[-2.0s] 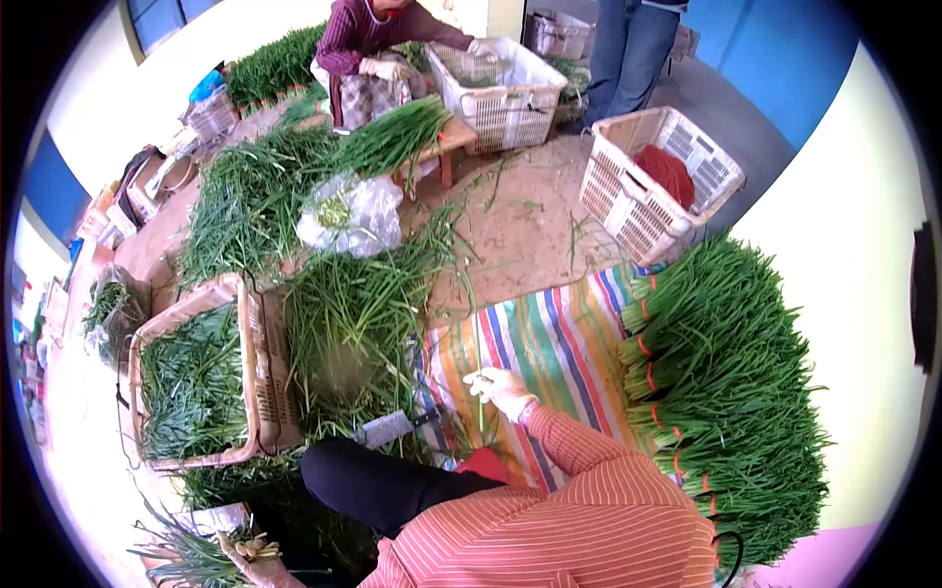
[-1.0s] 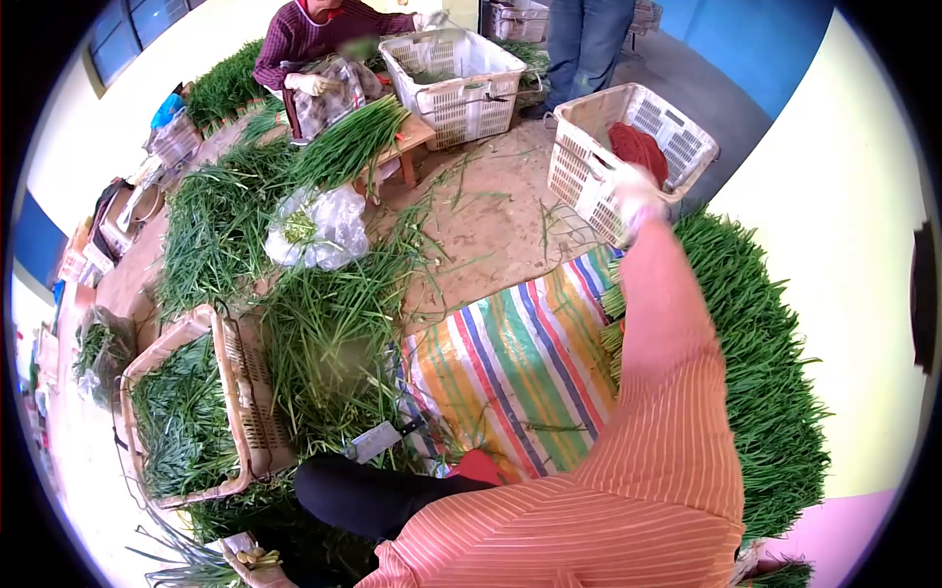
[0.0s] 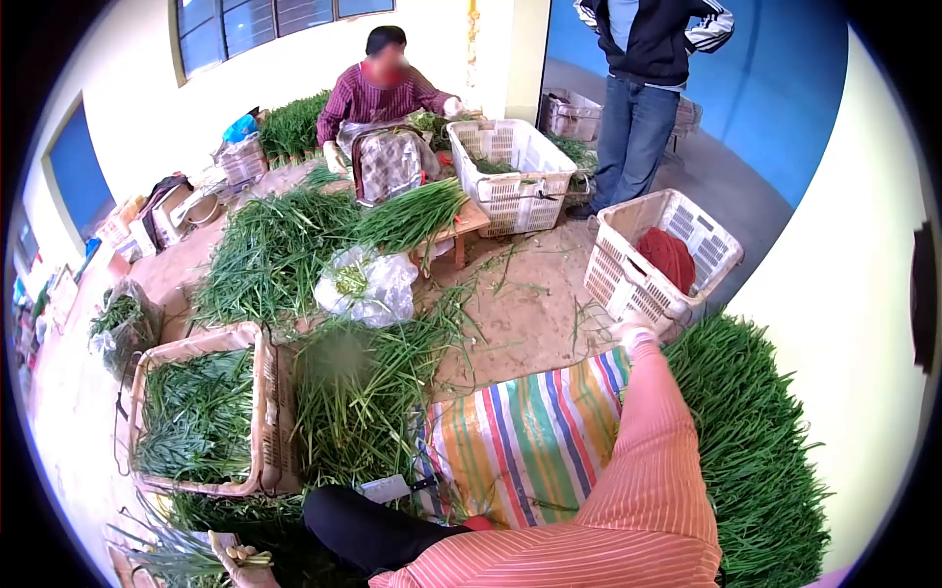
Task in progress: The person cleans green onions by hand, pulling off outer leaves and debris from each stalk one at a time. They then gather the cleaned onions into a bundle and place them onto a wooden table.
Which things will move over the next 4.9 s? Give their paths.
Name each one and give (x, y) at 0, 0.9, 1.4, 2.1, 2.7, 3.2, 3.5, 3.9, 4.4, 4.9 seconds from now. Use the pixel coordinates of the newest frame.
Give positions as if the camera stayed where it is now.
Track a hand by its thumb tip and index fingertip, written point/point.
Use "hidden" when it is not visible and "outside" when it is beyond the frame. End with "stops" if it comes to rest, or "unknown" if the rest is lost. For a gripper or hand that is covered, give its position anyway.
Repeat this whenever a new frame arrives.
bunch of green onions: (191, 556) outside outside hidden outside outside outside outside outside hidden
left hand: (210, 538)/(231, 552) outside outside unknown
right hand: (612, 322)/(610, 321) outside outside outside outside outside outside outside outside outside

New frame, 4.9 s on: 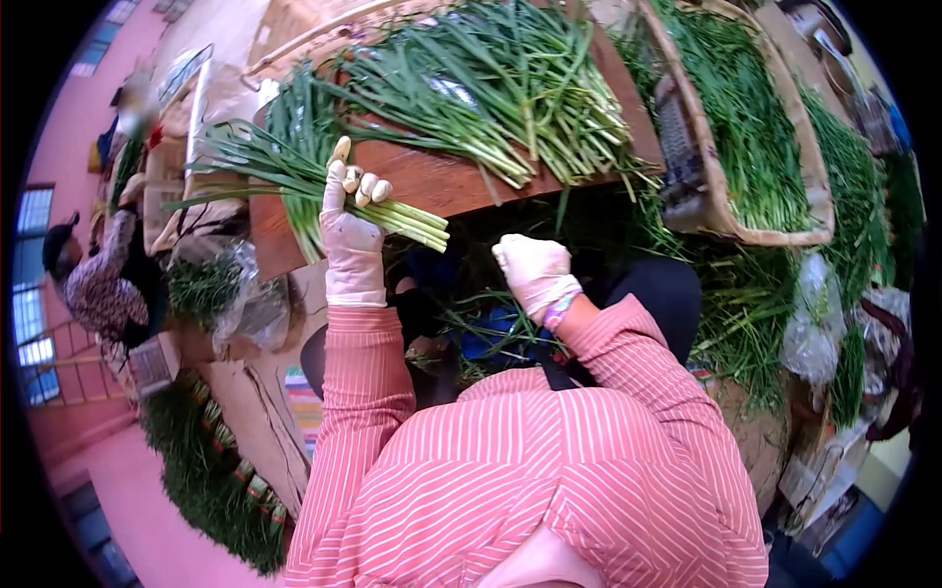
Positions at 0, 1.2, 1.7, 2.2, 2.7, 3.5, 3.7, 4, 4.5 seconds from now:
bunch of green onions: hidden hidden hidden (367, 222) (394, 209) (378, 208) (373, 202) (345, 195) (392, 213)
left hand: (332, 165)/(345, 142) (297, 175)/(264, 192) (350, 192)/(374, 187) (358, 204)/(390, 182) (404, 199)/(441, 198) (397, 199)/(424, 199) (386, 197)/(423, 199) (360, 188)/(394, 170) (415, 213)/(441, 204)
right hand: (498, 247)/(510, 257) (479, 215)/(489, 211) (480, 184)/(495, 182) (497, 169)/(516, 166) (461, 207)/(485, 210) (497, 301)/(502, 300) (496, 282)/(509, 281) (504, 168)/(521, 165) (471, 231)/(481, 225)

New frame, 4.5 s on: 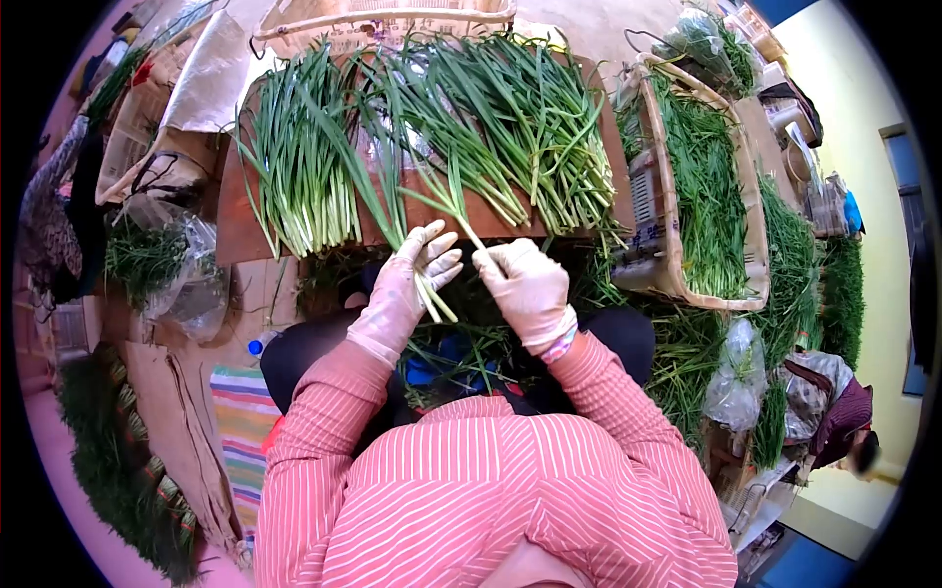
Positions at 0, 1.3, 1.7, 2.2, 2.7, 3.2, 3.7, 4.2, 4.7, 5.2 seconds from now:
bunch of green onions: (391, 223) (429, 234) (452, 219) (540, 258) (651, 300) (713, 329) (737, 355) (736, 353) (705, 309) (682, 220)
long green onion leaf: hidden hidden hidden hidden (714, 304) (749, 349) (767, 388) (769, 388) (788, 479) hidden
left hand: (417, 229)/(439, 226) (451, 262)/(462, 283) (476, 273)/(479, 296) (546, 321)/(537, 337) (629, 359)/(623, 359) (686, 373)/(683, 362) (712, 384)/(709, 372) (697, 369)/(692, 367) (695, 325)/(690, 318) (676, 247)/(678, 224)
right hand: (480, 258)/(489, 254) (444, 218)/(447, 217) (457, 219)/(460, 225) (555, 259)/(546, 270) (675, 314)/(656, 314) (730, 352)/(722, 343) (757, 383)/(758, 366) (753, 392)/(769, 371) (799, 483)/(814, 467) (715, 542)/(719, 542)

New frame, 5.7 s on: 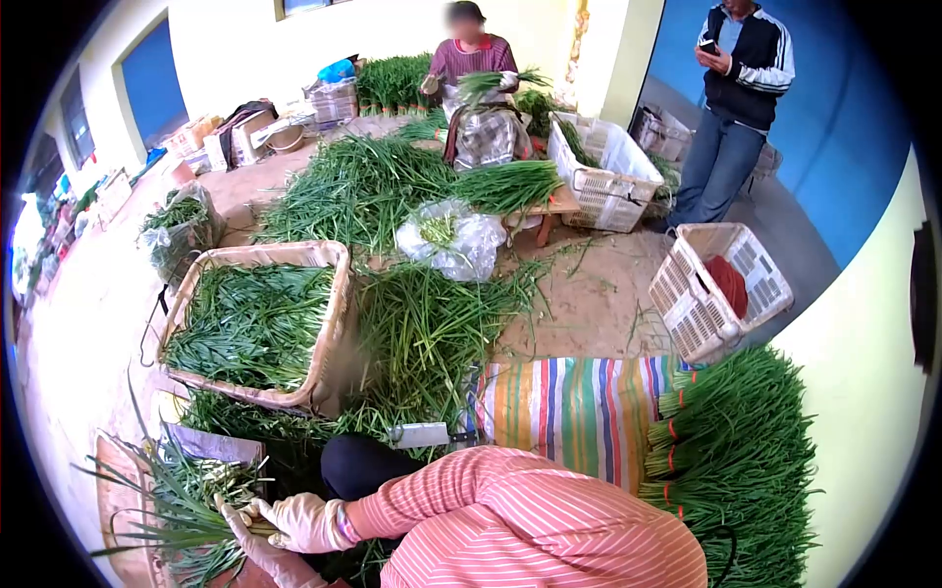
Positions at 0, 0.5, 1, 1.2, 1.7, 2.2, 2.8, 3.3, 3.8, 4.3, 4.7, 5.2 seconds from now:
bunch of green onions: (191, 517) outside outside outside outside outside outside outside outside outside outside outside
single green onion stalk: hidden hidden hidden (208, 530) outside outside outside outside outside outside outside outside
long green onion leaf: hidden hidden hidden hidden (258, 553) (283, 546) hidden hidden hidden hidden hidden hidden
left hand: (224, 506)/(217, 492) (219, 577)/(215, 568) outside/(276, 580) outside/(261, 587) outside/(260, 586) outside outside outside outside outside outside outside
right hand: (276, 541)/(261, 499) outside/(245, 570) outside (226, 543)/(243, 531) outside/(298, 583) (324, 569)/(339, 556) (295, 587)/(291, 580) outside/(297, 587) (285, 587)/(297, 585) (290, 587)/(300, 582) outside outside

